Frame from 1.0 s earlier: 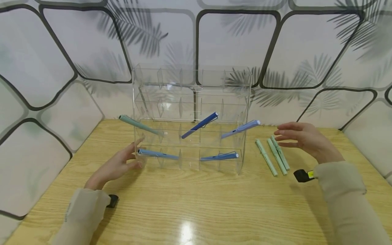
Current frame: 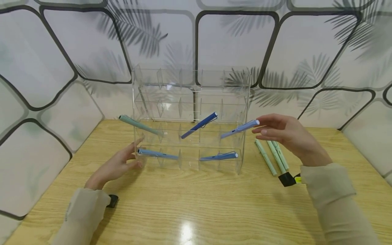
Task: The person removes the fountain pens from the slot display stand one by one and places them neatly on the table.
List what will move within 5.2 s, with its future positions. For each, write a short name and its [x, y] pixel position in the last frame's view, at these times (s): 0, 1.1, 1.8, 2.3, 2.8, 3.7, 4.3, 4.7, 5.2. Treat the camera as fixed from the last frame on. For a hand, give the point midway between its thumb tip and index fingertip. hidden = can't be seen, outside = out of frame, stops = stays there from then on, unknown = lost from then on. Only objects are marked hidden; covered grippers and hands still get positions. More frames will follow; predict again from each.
lavender fountain pen: [240, 129] [246, 124] [267, 112] [280, 117] [290, 126] [294, 145] [283, 154] [278, 155] [276, 152]
right hand: [257, 127] [254, 115] [281, 102] [295, 105] [301, 110] [289, 127] [280, 140] [276, 143] [279, 135]

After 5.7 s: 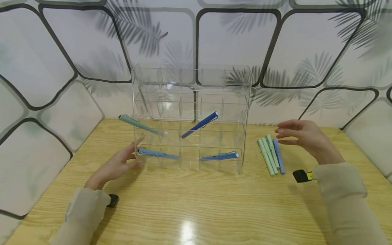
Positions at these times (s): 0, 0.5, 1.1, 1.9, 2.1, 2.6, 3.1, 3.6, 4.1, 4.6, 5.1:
dark blue fountain pen: [200, 125] [200, 125] [200, 125] [200, 125] [200, 125] [200, 125] [203, 123] [211, 117] [222, 114] [240, 113] [261, 114]
right hand: [276, 128] [264, 127] [245, 130] [221, 122] [218, 120] [211, 119] [214, 116] [224, 110] [236, 106] [256, 105] [279, 103]

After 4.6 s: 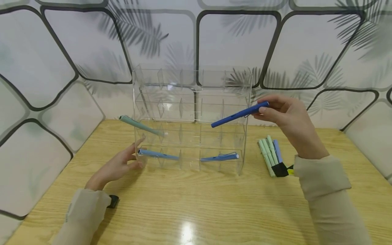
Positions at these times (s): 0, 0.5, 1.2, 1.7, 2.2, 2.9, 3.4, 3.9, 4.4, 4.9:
dark blue fountain pen: [240, 114] [261, 115] [286, 125] [297, 134] [296, 144] [286, 157] stops
right hand: [256, 106] [279, 104] [302, 112] [306, 119] [299, 127] [282, 141] [284, 137] [277, 131] [268, 126] [255, 123]

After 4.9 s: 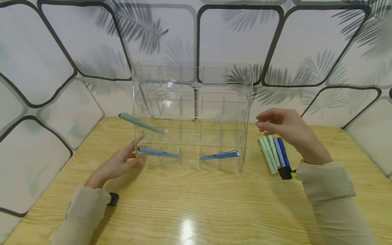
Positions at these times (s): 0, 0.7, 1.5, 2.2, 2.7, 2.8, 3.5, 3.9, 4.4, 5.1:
teal green fountain pen: [141, 123] [141, 123] [141, 123] [141, 123] [141, 123] [141, 123] [141, 123] [141, 122] [140, 123] [142, 109]
right hand: [256, 121] [226, 120] [186, 126] [160, 126] [147, 123] [146, 123] [138, 119] [137, 122] [137, 120] [143, 105]

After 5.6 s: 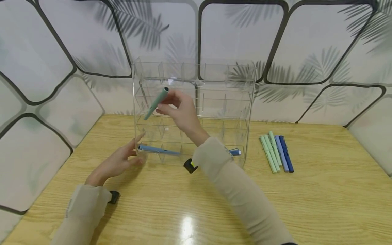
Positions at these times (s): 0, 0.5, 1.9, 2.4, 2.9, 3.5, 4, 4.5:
teal green fountain pen: [156, 103] [170, 106] [236, 103] [262, 104] [296, 104] [307, 113] [301, 134] [294, 148]
right hand: [158, 103] [175, 105] [244, 104] [270, 102] [302, 101] [310, 107] [298, 126] [294, 139]

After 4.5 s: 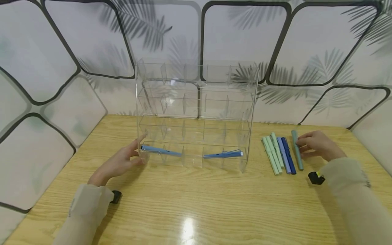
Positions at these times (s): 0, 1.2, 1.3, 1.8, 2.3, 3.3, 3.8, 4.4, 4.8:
teal green fountain pen: [297, 150] [296, 157] stops
medium blue fountain pen: [224, 154] [224, 154] [224, 154] [224, 154] [224, 154] [224, 154] [223, 155] [227, 152] [235, 143]
right hand: [296, 141] [282, 133] [278, 134] [268, 142] [259, 145] [239, 154] [232, 155] [237, 148] [246, 139]

